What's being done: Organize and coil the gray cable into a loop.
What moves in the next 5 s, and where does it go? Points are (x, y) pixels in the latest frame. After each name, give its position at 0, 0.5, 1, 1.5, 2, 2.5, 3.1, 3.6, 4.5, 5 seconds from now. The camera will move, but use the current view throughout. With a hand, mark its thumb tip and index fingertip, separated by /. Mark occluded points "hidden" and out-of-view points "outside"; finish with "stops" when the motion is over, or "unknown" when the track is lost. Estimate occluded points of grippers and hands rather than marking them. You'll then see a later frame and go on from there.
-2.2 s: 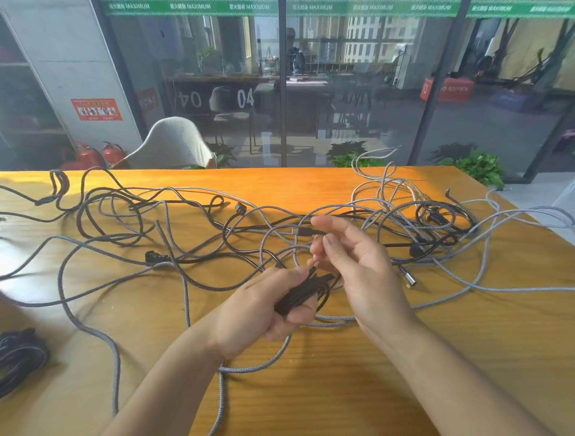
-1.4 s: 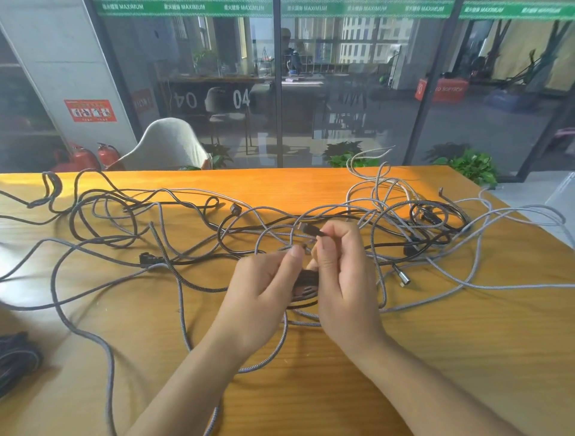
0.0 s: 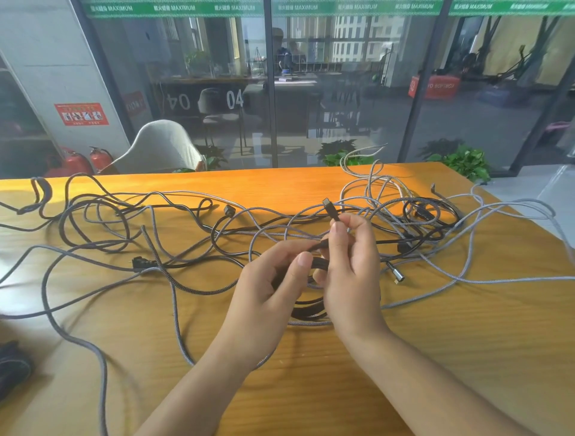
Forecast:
coiled black USB cable: (307, 282) (280, 265) (273, 271) (271, 269) (278, 269) (280, 272) (279, 269) (285, 277) (275, 273) (273, 273)
left hand: (305, 253)/(321, 247) (260, 230)/(282, 228) (253, 229)/(274, 230) (253, 231)/(274, 233) (256, 232)/(273, 235) (259, 236)/(278, 241) (252, 232)/(277, 235) (263, 236)/(283, 243) (253, 235)/(270, 240) (250, 235)/(269, 240)
right hand: (338, 220)/(330, 223) (319, 234)/(313, 235) (298, 259)/(278, 270) (288, 252)/(275, 256) (364, 210)/(348, 230) (324, 243)/(307, 232) (312, 274)/(293, 256) (319, 271)/(301, 242) (316, 233)/(322, 228) (332, 227)/(339, 222)

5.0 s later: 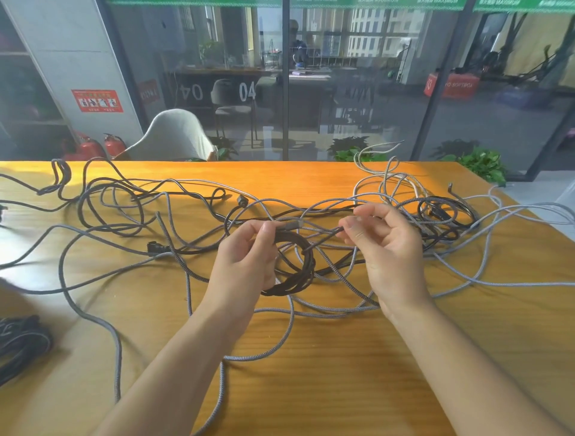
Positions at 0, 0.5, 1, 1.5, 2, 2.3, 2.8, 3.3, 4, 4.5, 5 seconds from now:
coiled black USB cable: (287, 263) (290, 261) (290, 265) (288, 264) (297, 259) (293, 262) (294, 269) (305, 282) (300, 263) (309, 267) (321, 261)
left hand: (266, 224)/(285, 230) (269, 224)/(287, 232) (273, 226)/(290, 233) (273, 225)/(287, 235) (277, 223)/(289, 234) (278, 226)/(290, 237) (278, 226)/(296, 236) (297, 236)/(311, 248) (280, 227)/(290, 238) (288, 232)/(296, 246) (290, 254)/(305, 259)
right hand: (348, 220)/(355, 215) (337, 226)/(333, 227) (300, 258)/(291, 243) (312, 244)/(311, 234) (349, 219)/(347, 221) (335, 231)/(333, 229) (317, 263)/(298, 260) (316, 272)/(307, 253) (304, 246)/(311, 231) (325, 230)/(327, 233) (335, 227)/(345, 229)

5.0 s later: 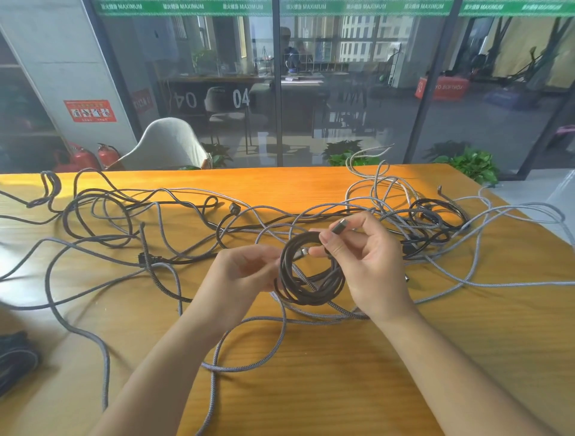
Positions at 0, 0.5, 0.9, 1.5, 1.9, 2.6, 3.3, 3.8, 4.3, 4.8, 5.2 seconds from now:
coiled black USB cable: (311, 268) (307, 271) (298, 273) (286, 279) (291, 281) (295, 272) (292, 267) (286, 258) (276, 261) (291, 269) (295, 270)
left hand: (281, 262)/(295, 267) (288, 250)/(304, 242) (282, 267)/(285, 234) (286, 262)/(280, 250) (289, 256)/(289, 243) (270, 244)/(277, 243) (273, 249)/(274, 234) (260, 236)/(281, 261) (249, 233)/(274, 229) (268, 238)/(291, 232) (276, 240)/(296, 236)
right hand: (324, 233)/(334, 235) (318, 239)/(330, 242) (317, 239)/(308, 227) (305, 248)/(297, 243) (300, 257)/(299, 249) (314, 243)/(318, 238) (316, 243)/(308, 234) (311, 252)/(306, 235) (312, 256)/(296, 238) (304, 244)/(304, 244) (341, 228)/(337, 232)

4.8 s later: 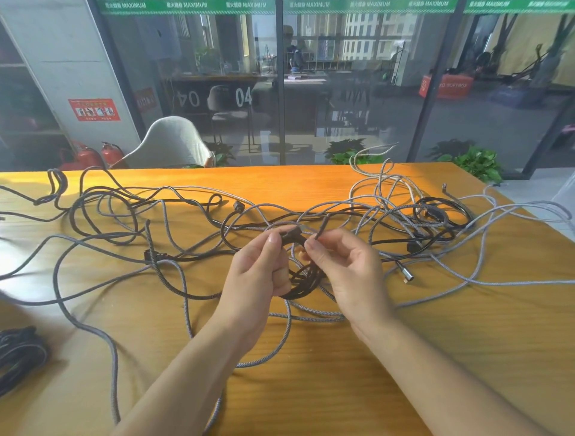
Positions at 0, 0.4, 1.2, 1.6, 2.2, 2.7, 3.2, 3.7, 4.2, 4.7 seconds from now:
coiled black USB cable: (296, 266) (300, 268) (286, 271) (284, 277) (288, 275) (287, 278) (282, 276) (285, 281) stops
left hand: (274, 235)/(296, 229) (281, 238)/(302, 234) (290, 251)/(294, 244) (283, 251)/(287, 255) (287, 251)/(291, 254) (288, 247)/(292, 252) (280, 252)/(288, 253) (285, 258)/(290, 260) (289, 254)/(291, 255) (284, 253)/(284, 254)
right hand: (309, 242)/(309, 241) (347, 225)/(342, 229) (323, 240)/(315, 233) (316, 251)/(307, 253) (320, 248)/(315, 248) (308, 261)/(290, 259) (311, 254)/(303, 246) (310, 257)/(297, 251) (313, 256)/(310, 247) (297, 270)/(295, 252)

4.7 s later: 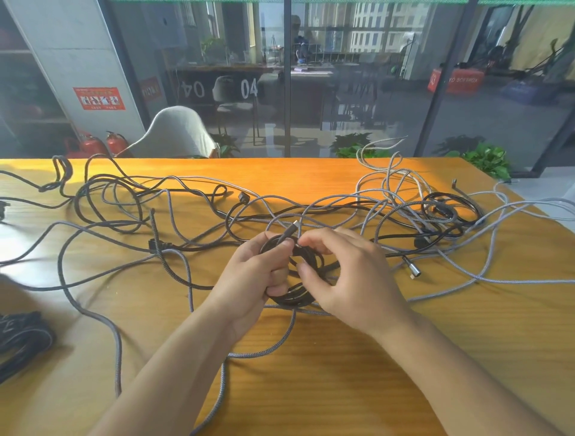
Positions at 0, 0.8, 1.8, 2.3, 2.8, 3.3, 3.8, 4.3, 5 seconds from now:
coiled black USB cable: (293, 271) (289, 271) (295, 274) (296, 276) (296, 270) (295, 267) (293, 270) (295, 254) (315, 252)
left hand: (291, 244)/(291, 245) (284, 241)/(281, 248) (289, 241)/(292, 244) (290, 237)/(290, 250) (288, 230)/(304, 243) (294, 228)/(304, 241) (277, 225)/(301, 241) (274, 219)/(300, 222) (280, 219)/(309, 217)
right hand: (303, 262)/(302, 244) (313, 258)/(303, 253) (300, 256)/(295, 244) (323, 234)/(314, 238) (303, 252)/(301, 240) (325, 233)/(318, 231) (333, 229)/(326, 228) (334, 223)/(309, 215) (323, 229)/(310, 217)

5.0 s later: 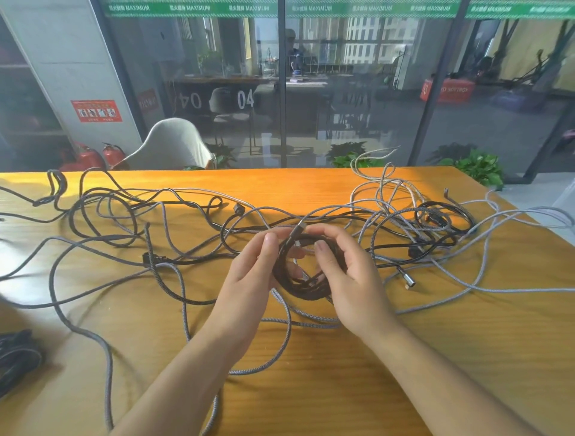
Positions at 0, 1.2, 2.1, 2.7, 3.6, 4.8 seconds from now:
coiled black USB cable: (308, 265) (311, 274) (324, 269) (308, 277) (321, 269) (305, 282)
left hand: (273, 233)/(302, 230) (286, 249)/(293, 242) (301, 254)/(320, 262) (301, 266)/(301, 247) (300, 262)/(304, 251) (289, 254)/(290, 245)
right hand: (316, 242)/(303, 231) (315, 242)/(301, 239) (332, 233)/(315, 241) (313, 245)/(300, 243) (339, 235)/(320, 237) (312, 246)/(297, 249)

